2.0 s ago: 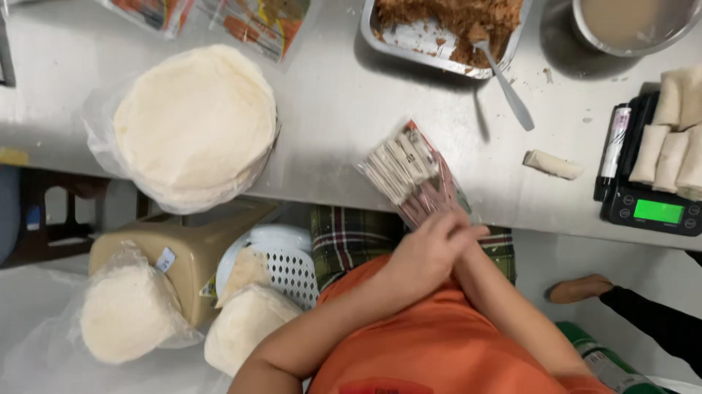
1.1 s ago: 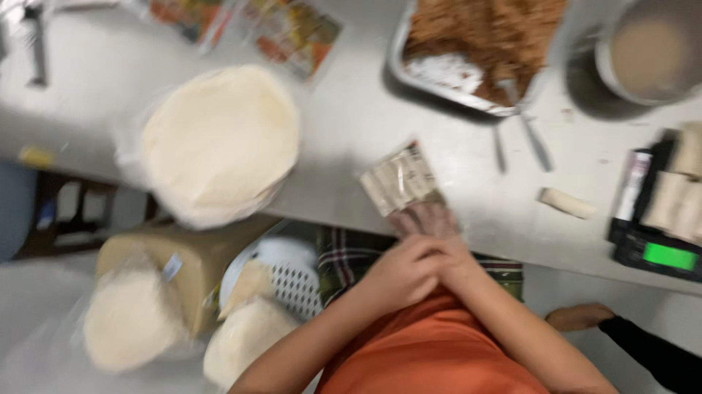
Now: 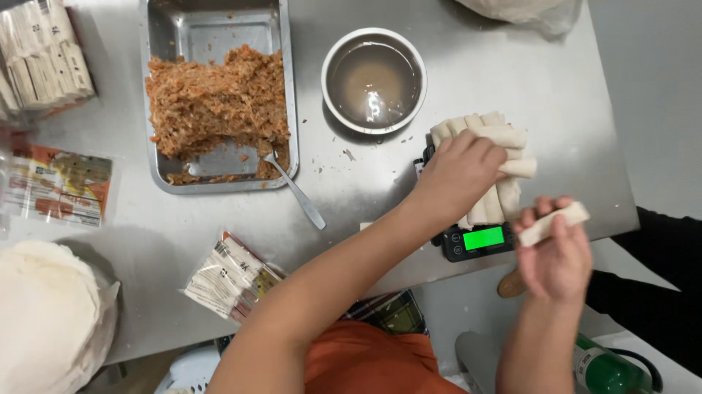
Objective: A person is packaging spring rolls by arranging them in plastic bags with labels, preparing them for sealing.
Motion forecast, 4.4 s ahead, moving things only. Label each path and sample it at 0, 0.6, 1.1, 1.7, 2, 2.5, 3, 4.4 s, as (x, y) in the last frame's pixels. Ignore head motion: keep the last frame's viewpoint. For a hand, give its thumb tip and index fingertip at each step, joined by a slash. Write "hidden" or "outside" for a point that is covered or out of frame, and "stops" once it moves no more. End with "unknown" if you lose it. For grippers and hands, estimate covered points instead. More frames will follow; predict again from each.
bunch of spring rolls: (553, 223) (518, 236) (497, 242) (521, 259) (511, 245) (516, 261) (469, 269) (438, 305)
left hand: (505, 183)/(496, 169) (510, 217)/(513, 200) (473, 200)/(484, 181) (511, 165)/(514, 168) (490, 235)/(508, 214) (476, 137)/(490, 118) (424, 256)/(436, 244) (428, 305)/(426, 298)
right hand: (558, 225)/(560, 213) (540, 223)/(526, 201) (508, 226)/(500, 190) (530, 250)/(530, 229) (517, 234)/(520, 214) (526, 260)/(516, 231) (472, 270)/(470, 239) (424, 309)/(424, 282)

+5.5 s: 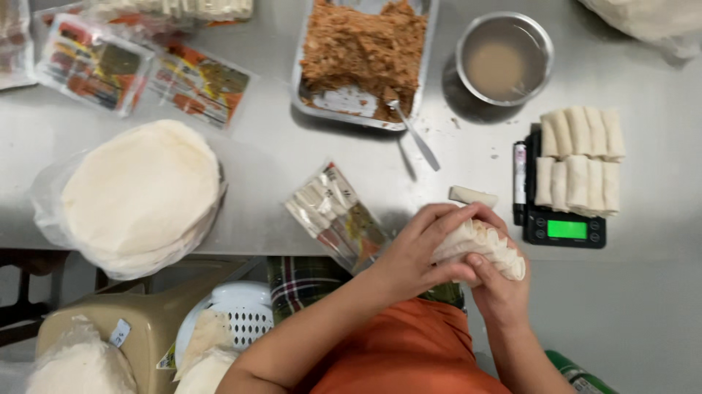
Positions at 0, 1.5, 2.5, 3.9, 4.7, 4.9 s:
labeled plastic bag of spring rolls: (336, 217) (352, 224) (335, 205) (325, 208) (315, 200) (318, 194)
bunch of spring rolls: (480, 247) (396, 245) (346, 222) (345, 222) (334, 224) (329, 216)
beige folded wrapper scrap: (208, 333) (208, 333) (208, 333) (203, 330) (239, 328) (239, 328)
left hand: (475, 278)/(474, 207) (387, 291)/(401, 278) (326, 174)/(313, 159) (224, 342)/(184, 326) (334, 293)/(307, 259) (329, 266)/(328, 244)
right hand: (471, 262)/(479, 232) (408, 274)/(432, 239) (391, 242)/(399, 212) (383, 235)/(372, 217) (345, 252)/(331, 231) (328, 253)/(320, 224)

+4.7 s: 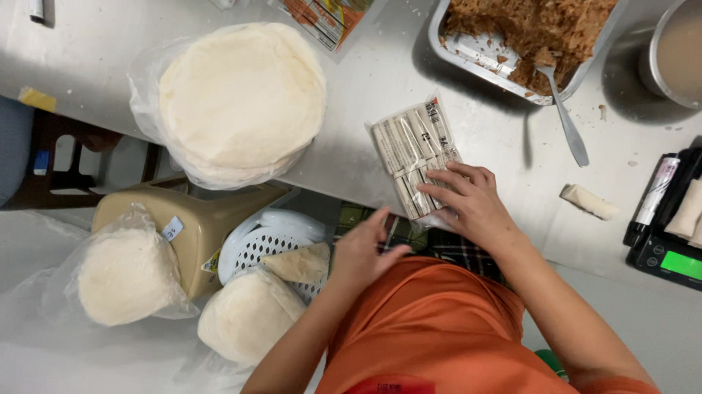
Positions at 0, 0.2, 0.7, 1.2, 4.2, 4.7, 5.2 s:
labeled plastic bag of spring rolls: (417, 156) (420, 150) (395, 155) (395, 157) outside outside hidden
bunch of spring rolls: (426, 186) (421, 176) (379, 178) (384, 183) hidden hidden hidden
left hand: (408, 256)/(390, 215) (407, 227)/(415, 205) (365, 213)/(377, 218) (377, 209)/(383, 221) unknown
right hand: (429, 218)/(422, 193) (408, 214)/(410, 182) (383, 212)/(390, 159) (484, 217)/(473, 211) (480, 212)/(472, 207) stops

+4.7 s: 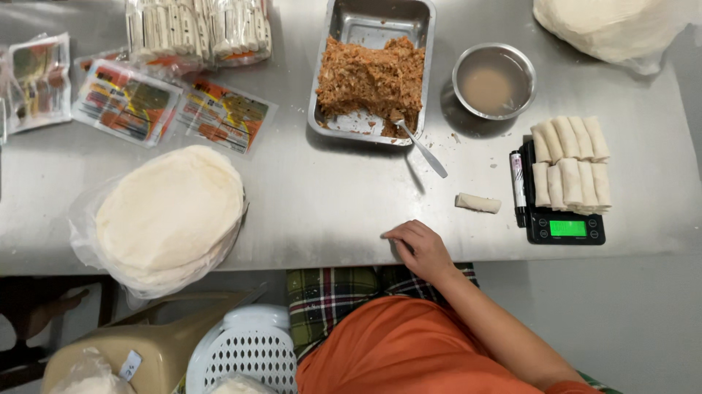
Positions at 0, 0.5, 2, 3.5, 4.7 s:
printed plastic packaging bag: (225, 114) (225, 114) (355, 205) (372, 210) (362, 195)
right hand: (395, 244)/(386, 243) (395, 244)/(386, 243) (409, 244)/(400, 225) (477, 254)/(470, 238) (600, 267)/(582, 249)

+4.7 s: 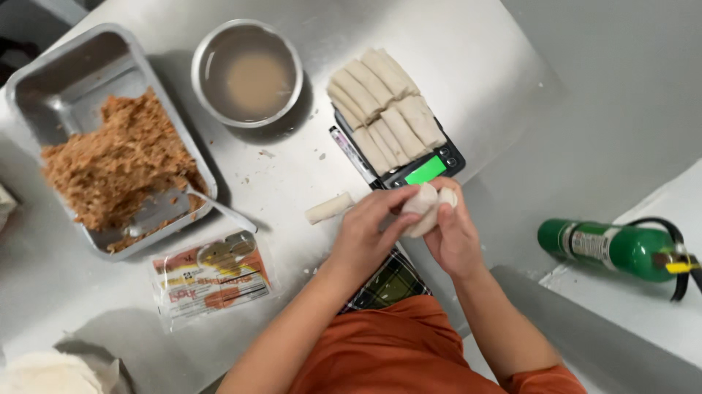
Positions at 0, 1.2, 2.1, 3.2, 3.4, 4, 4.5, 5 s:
bunch of spring rolls: (428, 208) (436, 196) (452, 190) (433, 208) (440, 213) (416, 269) (253, 323) (336, 246)
left hand: (423, 223)/(418, 192) (423, 177)/(432, 170) (402, 155)/(415, 144) (401, 208)/(411, 194) (371, 168)/(380, 163) (395, 267)/(389, 221) (280, 351)/(204, 287) (331, 307)/(290, 247)
right hand: (451, 212)/(433, 195) (430, 190)/(427, 163) (448, 191)/(448, 169) (432, 203)/(433, 185) (442, 210)/(442, 189) (409, 280)/(404, 244) (301, 356)/(320, 300) (353, 268)/(394, 227)

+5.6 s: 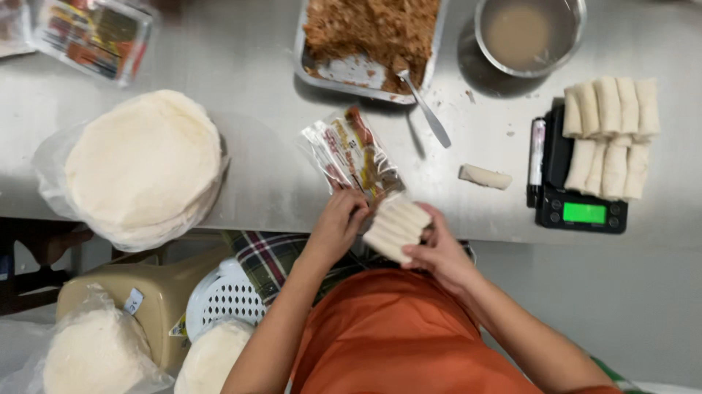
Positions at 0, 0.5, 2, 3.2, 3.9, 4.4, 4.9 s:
printed plastic packaging bag: (353, 156) (338, 164) (394, 179) (385, 173) stops
bunch of spring rolls: (396, 229) (400, 209) (411, 194) (382, 169) stops
bunch of spring rolls: hidden hidden hidden (624, 170) (604, 224) (603, 251) (597, 240)
left hand: (369, 216)/(367, 217) (365, 218)/(370, 211) (437, 235)/(448, 225) (526, 191)/(551, 182) (594, 195)/(601, 179) (607, 235)/(626, 229) (600, 211)/(625, 196)
right hand: (405, 259)/(418, 213) (406, 236)/(419, 198) (425, 233)/(434, 212) (589, 175)/(620, 166) (614, 231)/(618, 215) (596, 241)/(594, 221) (603, 224)/(608, 208)

